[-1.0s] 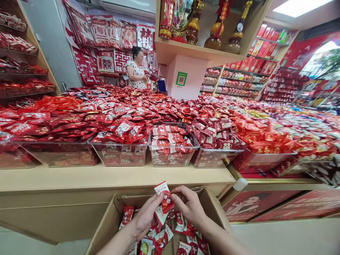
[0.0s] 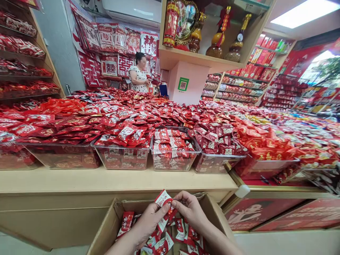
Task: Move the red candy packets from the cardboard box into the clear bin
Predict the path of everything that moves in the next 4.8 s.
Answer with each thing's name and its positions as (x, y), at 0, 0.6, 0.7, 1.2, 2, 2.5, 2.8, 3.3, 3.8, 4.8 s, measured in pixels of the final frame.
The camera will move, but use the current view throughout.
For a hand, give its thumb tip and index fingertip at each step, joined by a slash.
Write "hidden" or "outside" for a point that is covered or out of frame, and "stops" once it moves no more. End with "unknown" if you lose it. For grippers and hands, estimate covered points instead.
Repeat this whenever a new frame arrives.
red and white candy packet: (166, 204) (170, 210) (172, 207) (170, 203) (170, 202) (161, 139) (160, 144) (161, 146) (161, 148) hidden
bunch of red and white candy packets: (162, 223) (160, 222) (159, 222) (158, 221) (154, 208) (160, 205) (160, 203) (161, 204) stops
left hand: (170, 202)/(174, 205) (176, 216)/(180, 209) (176, 215)/(180, 214) (169, 202)/(169, 208) (157, 192)/(162, 201) (163, 200)/(161, 208) (163, 200)/(162, 208) (165, 202)/(163, 209) (164, 203)/(163, 212) (164, 208)/(165, 215)
right hand: (173, 201)/(174, 202) (171, 205)/(171, 206) (172, 202)/(174, 204) (177, 197)/(177, 192) (174, 205)/(171, 180) (163, 139)/(166, 139) (166, 144)/(171, 146) (160, 144)/(164, 140) (164, 147)/(166, 148) (156, 147)/(160, 150)

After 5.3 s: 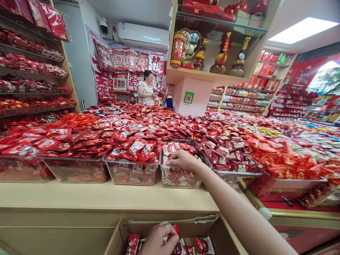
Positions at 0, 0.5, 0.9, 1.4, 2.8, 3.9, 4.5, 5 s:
bunch of red and white candy packets: (174, 232) (175, 235) (176, 238) (176, 236) (171, 232) (170, 222) (168, 219) (169, 220)
left hand: (176, 235)/(177, 243) (177, 238)/(178, 246) (176, 243)/(178, 249) (176, 242)/(178, 247) (173, 237)/(174, 243) (171, 218)/(177, 225) (172, 217)/(172, 225) (173, 218)/(173, 226)
right hand: (167, 163)/(171, 168) (170, 152)/(176, 159) (168, 155)/(173, 161) (180, 162)/(181, 165) (174, 164)/(173, 163) (175, 199)/(171, 199) (170, 153)/(170, 153) (169, 150)/(169, 150)

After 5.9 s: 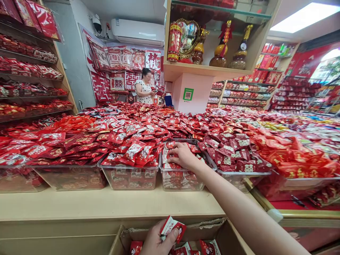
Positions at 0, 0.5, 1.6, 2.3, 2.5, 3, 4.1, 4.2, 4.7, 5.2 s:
bunch of red and white candy packets: (173, 229) (174, 229) (175, 233) (174, 232) (175, 233) (175, 233) (180, 237) (179, 236) (181, 235) (182, 238)
left hand: (176, 229)/(176, 235) (177, 230)/(177, 235) (179, 233)/(182, 234) (179, 233)/(178, 235) (179, 233)/(179, 235) (177, 231)/(179, 238) (186, 244)/(190, 246) (186, 240)/(190, 243) (182, 230)/(187, 230) (184, 238)/(187, 234)
right hand: (166, 159)/(168, 155) (170, 159)/(169, 152) (170, 152)/(172, 152) (168, 160)/(169, 160) (168, 160)/(169, 160) (171, 174)/(168, 175) (185, 237)/(184, 233) (185, 235)/(184, 232) (190, 226)/(188, 221) (189, 231)/(188, 215)

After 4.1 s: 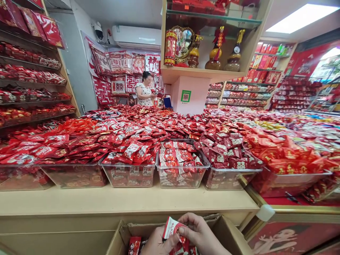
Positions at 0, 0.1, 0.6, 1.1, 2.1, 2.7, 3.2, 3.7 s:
bunch of red and white candy packets: (174, 231) (174, 229) (175, 229) (176, 231) (169, 232) (177, 219) (178, 229) (174, 233)
left hand: (180, 236)/(184, 239) (179, 233)/(184, 237) (176, 224)/(182, 225) (178, 231)/(182, 228) (172, 226)/(171, 214) (180, 231)/(175, 215) (180, 233)/(180, 227) (181, 241)/(182, 222)
right hand: (179, 230)/(178, 227) (179, 229)/(178, 227) (184, 220)/(183, 216) (182, 224)/(182, 210) (175, 180)/(171, 176) (187, 215)/(188, 218) (183, 225)/(186, 234) (180, 242)/(175, 233)

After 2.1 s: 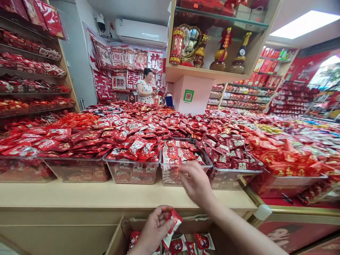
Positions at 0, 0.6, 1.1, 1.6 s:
bunch of red and white candy packets: (172, 226) (179, 214) (180, 224) (177, 227)
left hand: (174, 221)/(173, 210) (182, 226)/(177, 210) (182, 227)/(182, 222) (183, 235)/(184, 217)
right hand: (180, 176)/(176, 173) (190, 210)/(190, 214) (185, 220)/(187, 228) (182, 236)/(178, 227)

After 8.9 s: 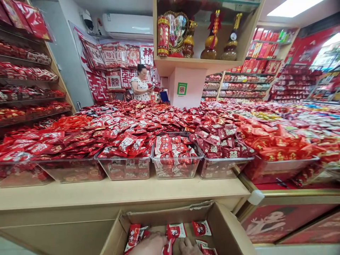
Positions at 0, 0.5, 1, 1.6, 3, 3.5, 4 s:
handful of red and white candy packets: hidden hidden (174, 230) (177, 239) (172, 223) (178, 240) (174, 240)

